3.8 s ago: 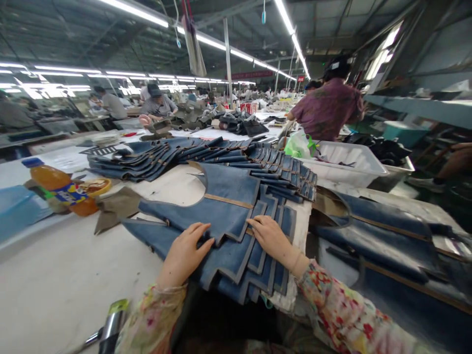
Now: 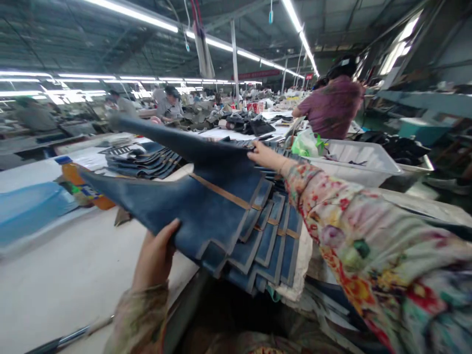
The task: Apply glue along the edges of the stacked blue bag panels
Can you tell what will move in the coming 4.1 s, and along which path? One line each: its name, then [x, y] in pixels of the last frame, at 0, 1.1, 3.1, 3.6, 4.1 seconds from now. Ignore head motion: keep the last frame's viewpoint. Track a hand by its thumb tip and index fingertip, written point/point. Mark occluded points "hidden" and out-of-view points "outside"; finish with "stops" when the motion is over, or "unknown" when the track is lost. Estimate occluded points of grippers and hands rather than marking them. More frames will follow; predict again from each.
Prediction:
blue bag panel with tan stripe: [206, 195] [210, 206] [218, 235] stops
blue bag panel with tan stripe: hidden [433, 296] [211, 178] [221, 195] [220, 195]
right hand: [248, 151]/[247, 144] [348, 272]/[341, 254] [245, 120]/[244, 107] [242, 215]/[238, 211] [240, 213]/[240, 208]

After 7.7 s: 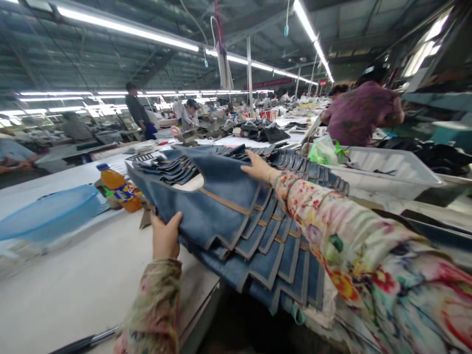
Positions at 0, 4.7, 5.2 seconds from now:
blue bag panel with tan stripe: hidden [255, 154] [217, 200]
left hand: [180, 212]/[161, 204] [189, 228]/[199, 204] [200, 211]/[202, 205]

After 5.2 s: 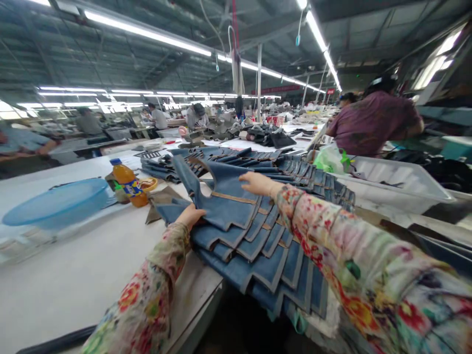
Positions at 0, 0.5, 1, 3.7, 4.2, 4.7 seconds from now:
blue bag panel with tan stripe: hidden hidden hidden hidden [195, 152] [210, 207]
left hand: [206, 210]/[208, 203] [205, 208]/[205, 200] [207, 208]/[205, 201] [275, 242]/[274, 221] unknown
right hand: [244, 186]/[240, 180] [248, 221]/[244, 217] [258, 199]/[260, 203] unknown

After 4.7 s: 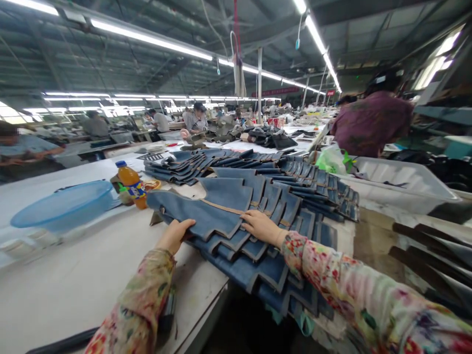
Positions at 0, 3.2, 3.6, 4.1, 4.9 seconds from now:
blue bag panel with tan stripe: [214, 208] hidden [227, 227] stops
blue bag panel with tan stripe: hidden [238, 176] [216, 169] [224, 192] [227, 191]
left hand: [193, 221]/[193, 220] [179, 215]/[181, 202] [189, 186]/[185, 179] [209, 202]/[207, 200] [226, 209]/[226, 213]

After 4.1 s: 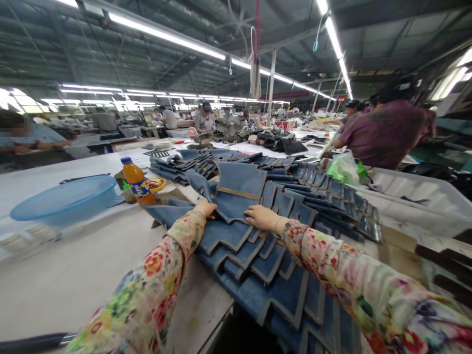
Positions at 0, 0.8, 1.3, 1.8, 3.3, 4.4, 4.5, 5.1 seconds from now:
left hand: [216, 206]/[213, 204] [233, 215]/[232, 219] [229, 214]/[228, 218] [230, 217]/[229, 221] [231, 218]/[229, 218] [209, 187]/[212, 189] [206, 190]/[210, 190] [194, 173]/[200, 183]
right hand: [246, 220]/[244, 216] [250, 222]/[253, 221] [249, 223]/[252, 224] [258, 193]/[257, 190] [240, 175]/[235, 176] [240, 182]/[235, 181] [239, 181]/[234, 180] [239, 175]/[237, 175]

